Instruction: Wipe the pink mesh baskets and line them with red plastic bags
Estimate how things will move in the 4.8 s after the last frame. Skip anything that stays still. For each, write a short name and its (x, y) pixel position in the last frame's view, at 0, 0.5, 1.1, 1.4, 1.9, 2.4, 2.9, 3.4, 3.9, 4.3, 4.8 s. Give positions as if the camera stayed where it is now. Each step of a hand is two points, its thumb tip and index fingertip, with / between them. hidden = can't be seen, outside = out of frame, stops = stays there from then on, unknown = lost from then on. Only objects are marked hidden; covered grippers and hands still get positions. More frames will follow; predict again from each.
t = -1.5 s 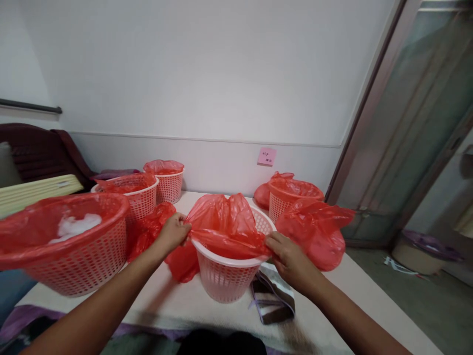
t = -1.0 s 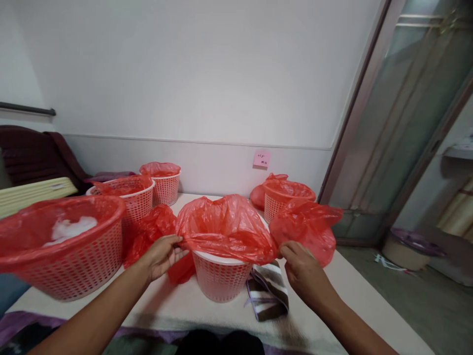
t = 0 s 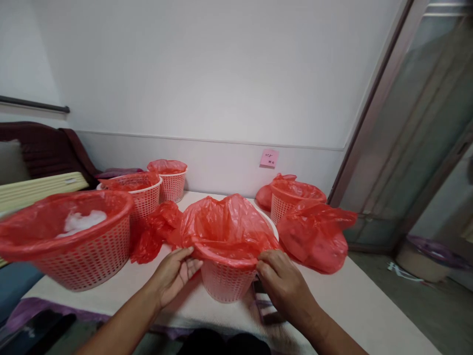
red plastic bag: (228, 233) (229, 232) (230, 232) (232, 230) (232, 232) (228, 236) (227, 253) (232, 261) (227, 270) (222, 278) (221, 278)
left hand: (195, 250)/(194, 246) (196, 259)/(191, 256) (183, 240)/(181, 238) (238, 254)/(235, 241) (235, 266)/(231, 267) (234, 274)/(231, 273) (230, 299)/(229, 307) (232, 302)/(236, 312) (242, 332)/(238, 321) (240, 221)/(236, 216) (241, 209)/(233, 225)
right hand: (262, 269)/(257, 269) (272, 270)/(264, 265) (276, 262)/(272, 259) (272, 266)/(268, 267) (285, 260)/(285, 268) (272, 225)/(269, 228) (277, 241)/(276, 244) (281, 230)/(280, 223) (279, 235)/(275, 235) (275, 237)/(272, 238) (275, 241)/(269, 241)

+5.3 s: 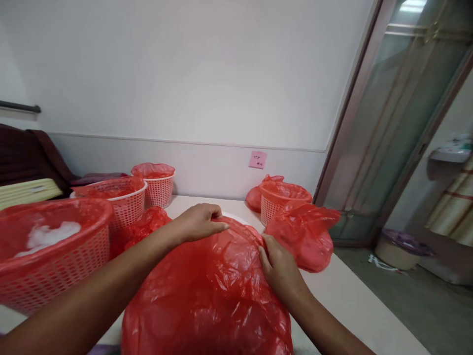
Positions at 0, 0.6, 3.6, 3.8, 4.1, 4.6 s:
pink mesh basket: (208, 292) (206, 294) (214, 281) (220, 280) (214, 279) (218, 275)
red plastic bag: (208, 290) (205, 291) (216, 275) (222, 274) (215, 274) (218, 270)
left hand: (224, 224)/(215, 226) (220, 223)/(215, 224) (169, 234)/(158, 248) unknown
right hand: (261, 245)/(256, 245) (259, 247)/(253, 244) (258, 237)/(255, 227) stops

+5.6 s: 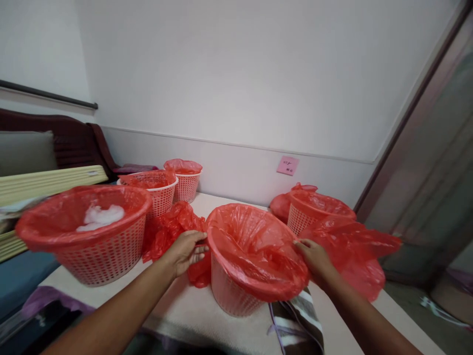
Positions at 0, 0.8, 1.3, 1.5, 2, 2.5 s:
left hand: (208, 233)/(208, 235) (210, 246)/(214, 249) (216, 255)/(214, 254) (222, 259)/(216, 260) (219, 255)/(230, 239) (223, 277)/(233, 269)
right hand: (295, 241)/(293, 247) (299, 244)/(297, 248) (305, 247)/(303, 252) (299, 248)/(302, 252) (304, 255)/(305, 257) (296, 266)/(300, 271)

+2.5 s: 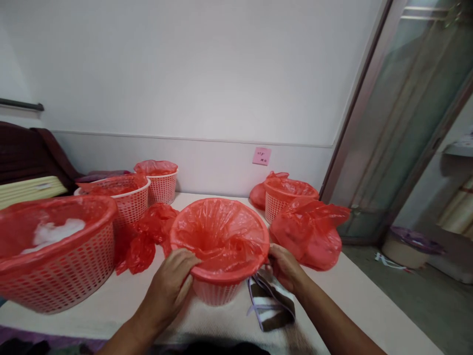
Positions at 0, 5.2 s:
pink mesh basket: (219, 261) (241, 293)
red plastic bag: (220, 240) (240, 291)
left hand: (191, 272)/(201, 262) (158, 278)/(166, 272)
right hand: (263, 248)/(267, 251) (260, 227)/(269, 236)

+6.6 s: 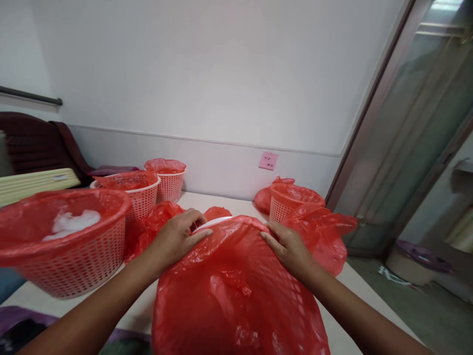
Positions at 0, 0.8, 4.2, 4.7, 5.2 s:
pink mesh basket: (240, 291) (244, 281) (229, 271) (231, 272) (223, 272)
red plastic bag: (239, 289) (244, 278) (238, 248) (239, 248) (232, 249)
left hand: (209, 228)/(203, 230) (199, 223)/(200, 234) (194, 243)/(191, 236) (189, 254)/(192, 256) (199, 256)/(196, 263)
right hand: (263, 232)/(268, 241) (265, 224)/(272, 232) unknown

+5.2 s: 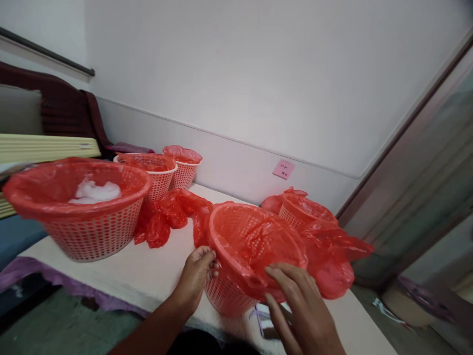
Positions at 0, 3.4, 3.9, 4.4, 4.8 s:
left hand: (219, 249)/(213, 255) (212, 212)/(216, 215) (213, 217)/(215, 217) (211, 225)/(212, 225) (225, 232)/(221, 208)

